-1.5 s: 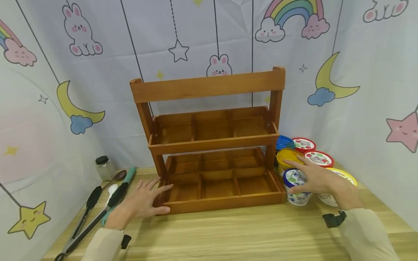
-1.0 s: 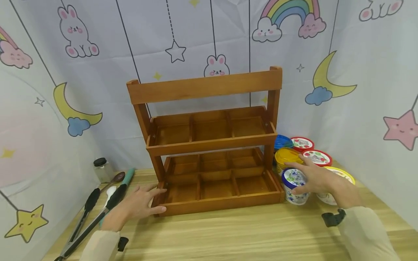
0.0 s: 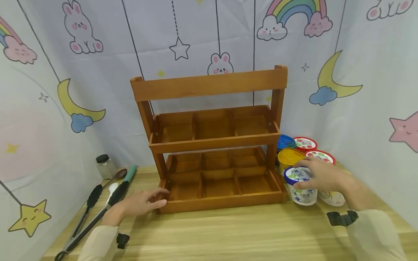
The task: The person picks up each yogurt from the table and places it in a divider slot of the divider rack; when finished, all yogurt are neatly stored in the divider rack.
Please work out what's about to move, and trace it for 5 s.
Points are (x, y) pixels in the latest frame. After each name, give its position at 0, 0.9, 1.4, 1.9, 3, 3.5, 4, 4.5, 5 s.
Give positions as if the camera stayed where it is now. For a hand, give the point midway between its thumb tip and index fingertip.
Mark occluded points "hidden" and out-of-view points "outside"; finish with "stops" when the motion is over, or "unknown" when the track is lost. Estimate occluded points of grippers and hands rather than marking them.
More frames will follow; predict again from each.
yogurt cup with dark blue rimmed lid: (301, 186) (281, 180) (252, 174) (231, 171) (186, 176) (181, 180) (184, 183) stops
right hand: (287, 177) (265, 174) (241, 170) (221, 169) (183, 179) (181, 185) (184, 189) stops

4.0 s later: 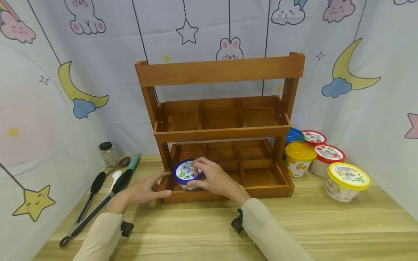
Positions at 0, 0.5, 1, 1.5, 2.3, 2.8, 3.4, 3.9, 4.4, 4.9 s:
right hand: (189, 180) (191, 182) (191, 180) (192, 183) (222, 178) (247, 168) (278, 161) (296, 162) (306, 165) (316, 166)

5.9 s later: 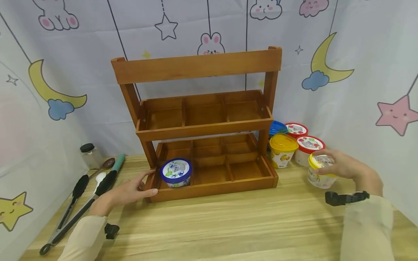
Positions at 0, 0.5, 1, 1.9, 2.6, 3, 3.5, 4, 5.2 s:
yogurt cup with yellow rimmed white lid: (324, 170) (320, 171) (314, 172) (296, 170) (291, 169) (288, 169) (282, 162) (260, 155) (223, 161)
right hand: (308, 162) (304, 163) (297, 164) (280, 165) (276, 165) (273, 165) (266, 161) (253, 158) (220, 164)

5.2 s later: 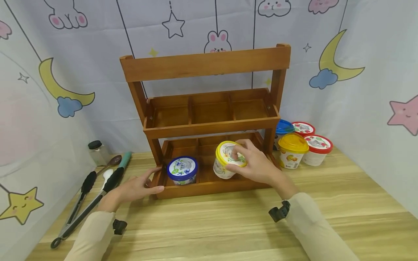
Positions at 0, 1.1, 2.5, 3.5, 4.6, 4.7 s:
yogurt cup with yellow rimmed white lid: (229, 159) (225, 165) stops
right hand: (227, 163) (215, 169) (212, 168) (247, 159) (278, 140) (280, 139)

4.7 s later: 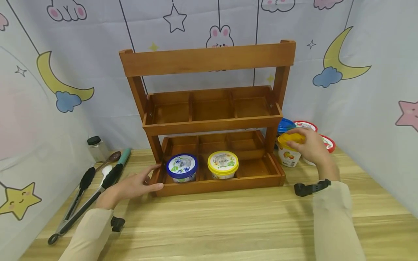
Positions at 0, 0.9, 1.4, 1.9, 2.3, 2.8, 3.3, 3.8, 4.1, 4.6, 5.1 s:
yogurt cup with solid amber lid: (291, 149) (290, 150) (289, 150) (290, 151) (290, 151) (287, 151) (273, 149) (266, 151) (263, 153) (261, 155) (262, 157)
right hand: (282, 138) (281, 139) (279, 141) (279, 142) (278, 142) (274, 142) (263, 142) (260, 143) (257, 144) (256, 147) (256, 150)

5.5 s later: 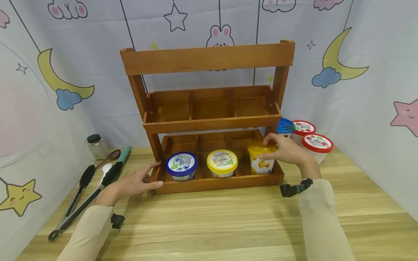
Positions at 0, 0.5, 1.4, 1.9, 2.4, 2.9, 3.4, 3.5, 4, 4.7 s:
right hand: (257, 151) (258, 154) (258, 156) (263, 157) (278, 151) (296, 146) (305, 140) (306, 141) stops

